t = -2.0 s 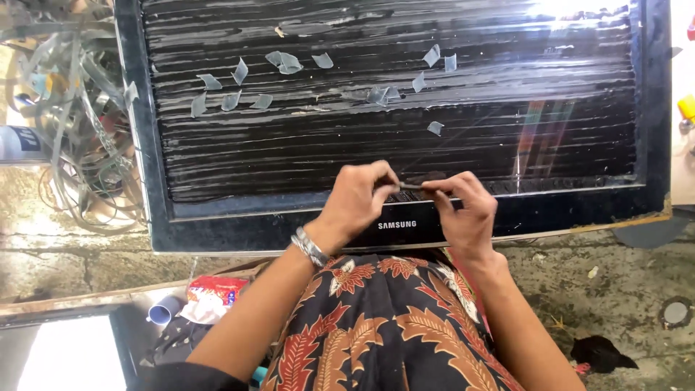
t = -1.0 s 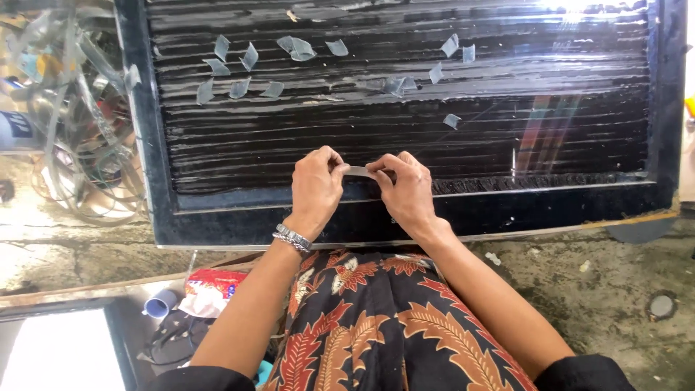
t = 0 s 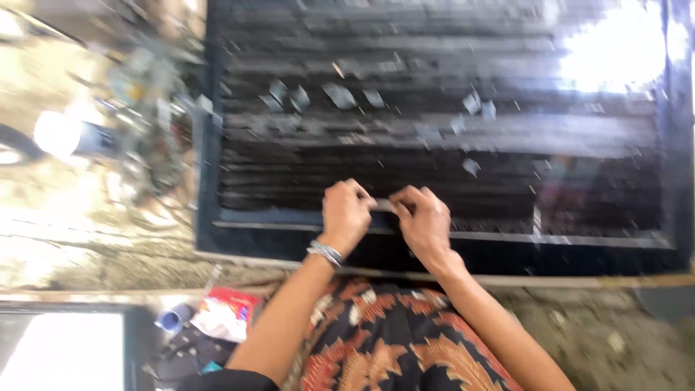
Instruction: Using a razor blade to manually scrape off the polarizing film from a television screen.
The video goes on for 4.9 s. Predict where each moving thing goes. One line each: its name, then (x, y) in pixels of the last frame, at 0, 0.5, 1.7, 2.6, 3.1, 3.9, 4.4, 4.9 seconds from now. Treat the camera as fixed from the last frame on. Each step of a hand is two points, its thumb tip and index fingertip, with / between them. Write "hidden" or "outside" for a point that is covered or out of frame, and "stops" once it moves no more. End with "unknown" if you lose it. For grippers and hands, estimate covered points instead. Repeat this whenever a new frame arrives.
steel razor blade: (383, 205) (383, 205) (386, 213) (424, 226) (380, 201) (372, 211) (377, 223) (415, 210)
left hand: (374, 202)/(368, 203) (374, 201)/(367, 200) (380, 213)/(375, 213) (387, 226)/(390, 222) (325, 161)/(320, 144) (369, 206)/(367, 207) (373, 223)/(371, 223) (373, 231)/(370, 228)
right hand: (395, 206)/(395, 200) (392, 207)/(393, 198) (398, 215)/(400, 214) (430, 224)/(433, 226) (395, 209)/(398, 201) (386, 213)/(385, 211) (392, 225)/(391, 222) (430, 217)/(434, 219)

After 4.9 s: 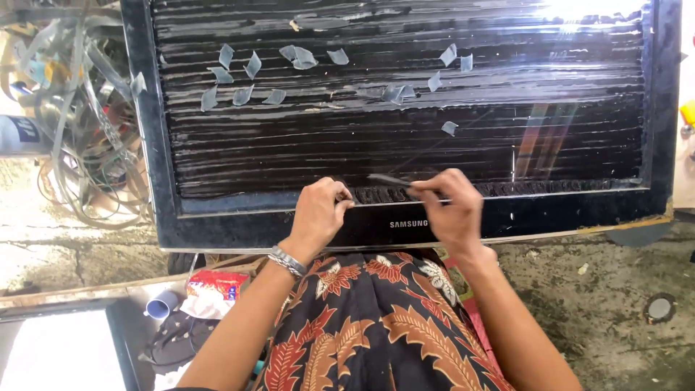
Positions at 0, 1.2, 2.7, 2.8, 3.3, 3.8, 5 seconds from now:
steel razor blade: (393, 181) (331, 177) (351, 199) stops
left hand: (352, 205)/(348, 203) (323, 171)/(321, 171) (328, 193)/(329, 198) (327, 194)/(330, 198) (327, 196)/(332, 196) (328, 197)/(333, 196) (336, 202)/(330, 202)
right hand: (410, 188)/(414, 190) (342, 177)/(344, 172) (465, 118)/(436, 122) (487, 121)/(444, 122) (477, 141)/(448, 136) (444, 167)/(447, 146) (365, 196)/(366, 191)

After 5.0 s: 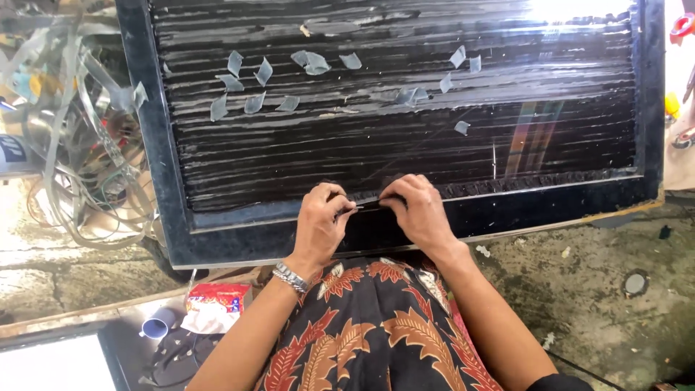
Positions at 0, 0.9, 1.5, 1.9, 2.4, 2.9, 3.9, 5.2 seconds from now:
steel razor blade: (367, 202) (344, 182) (350, 185) (339, 187) (335, 193) (345, 205) (321, 187) (338, 206)
left hand: (355, 208)/(350, 208) (327, 174)/(324, 160) (336, 180)/(335, 176) (326, 186)/(322, 183) (325, 192)/(323, 190) (335, 209)/(330, 207) (304, 182)/(307, 179) (343, 220)/(328, 207)
right hand: (383, 200)/(385, 196) (364, 180)/(358, 177) (349, 188)/(351, 174) (351, 186)/(348, 180) (355, 193)/(352, 193) (364, 204)/(360, 203) (335, 189)/(333, 181) (362, 199)/(356, 199)

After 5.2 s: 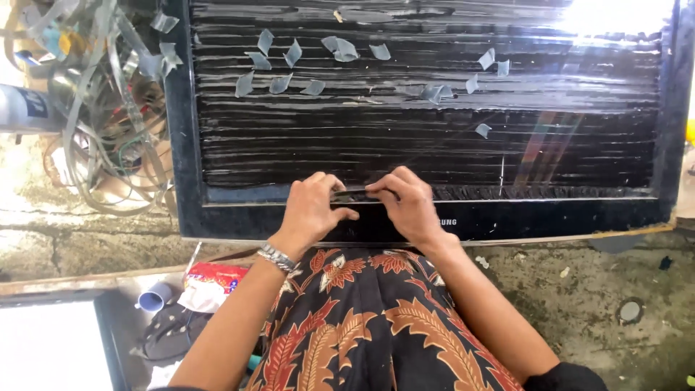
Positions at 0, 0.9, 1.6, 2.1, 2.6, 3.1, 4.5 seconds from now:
steel razor blade: (353, 193) (354, 177) (329, 176) (330, 185) (340, 197) (409, 180) (317, 181)
left hand: (356, 209)/(343, 194) (330, 170)/(332, 160) (315, 173)/(316, 174) (324, 183)/(322, 186) (329, 192)/(326, 197) (354, 183)/(352, 187) (312, 177)/(308, 181)
right hand: (378, 189)/(373, 187) (369, 184)/(370, 177) (346, 180)/(342, 177) (350, 187)/(345, 186) (358, 196)/(354, 195) (427, 191)/(428, 188) (336, 185)/(332, 184)

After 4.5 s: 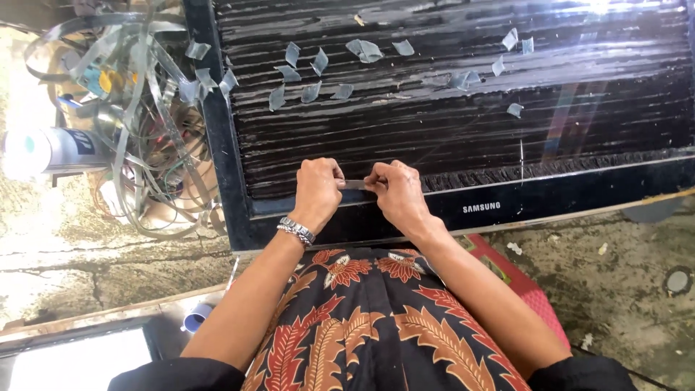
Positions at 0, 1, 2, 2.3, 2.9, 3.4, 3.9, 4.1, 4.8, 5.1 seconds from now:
steel razor blade: (354, 185) (365, 201) (360, 174) (365, 173) (358, 187) (370, 195) (464, 163) (521, 164) (601, 211) (565, 185)
small gray film scrap: (403, 48) (403, 48) (403, 48) (403, 48) (403, 48) (403, 48) (403, 48) (403, 48) (403, 48) outside
small gray film scrap: hidden (359, 209) (266, 184) (233, 175) stops
left hand: (348, 182)/(345, 186) (356, 198)/(354, 201) (236, 152)/(222, 143) (310, 150)/(306, 143) (348, 190)/(346, 191) (359, 197)/(356, 200) (371, 200)/(366, 202) (370, 160)/(377, 166) (524, 201)/(555, 170) (386, 59)/(379, 20)
right hand: (374, 186)/(371, 186) (386, 197)/(379, 195) (379, 171)/(378, 164) (384, 168)/(381, 162) (377, 183)/(372, 183) (385, 197)/(384, 193) (483, 172)/(485, 165) (534, 181)/(534, 172) (601, 232)/(598, 229) (564, 207)/(563, 202)

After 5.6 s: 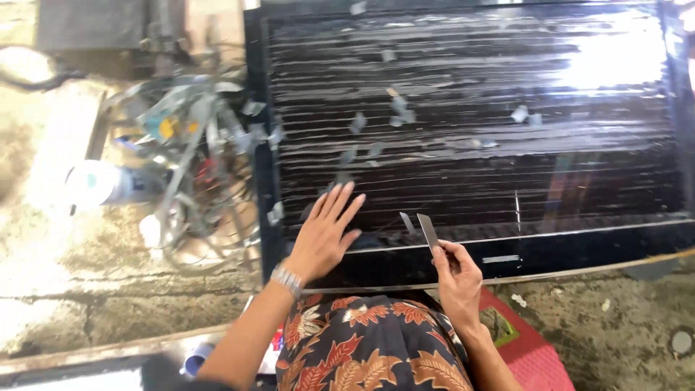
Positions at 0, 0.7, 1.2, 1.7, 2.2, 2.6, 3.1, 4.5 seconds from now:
steel razor blade: (428, 230) (393, 213) (409, 215) (522, 174) (517, 120) (487, 140) (482, 141) (523, 121)
small gray film scrap: (520, 114) (520, 114) (520, 114) (520, 114) (509, 113) (550, 166) (550, 166) hidden
small gray film scrap: (343, 177) (325, 173) stops
left hand: (360, 229)/(363, 194) (334, 167)/(331, 154) (344, 196)/(326, 156) (364, 171)/(356, 140) (346, 201)/(338, 173) (341, 218)/(333, 192) (333, 226)/(324, 200) (332, 221)/(327, 199)
right hand: (437, 251)/(436, 245) (408, 227)/(407, 221) (427, 229)/(424, 223) (534, 185)/(536, 183) (506, 118)/(511, 120) (491, 143)/(494, 133) (486, 146)/(491, 142) (518, 119)/(528, 114)

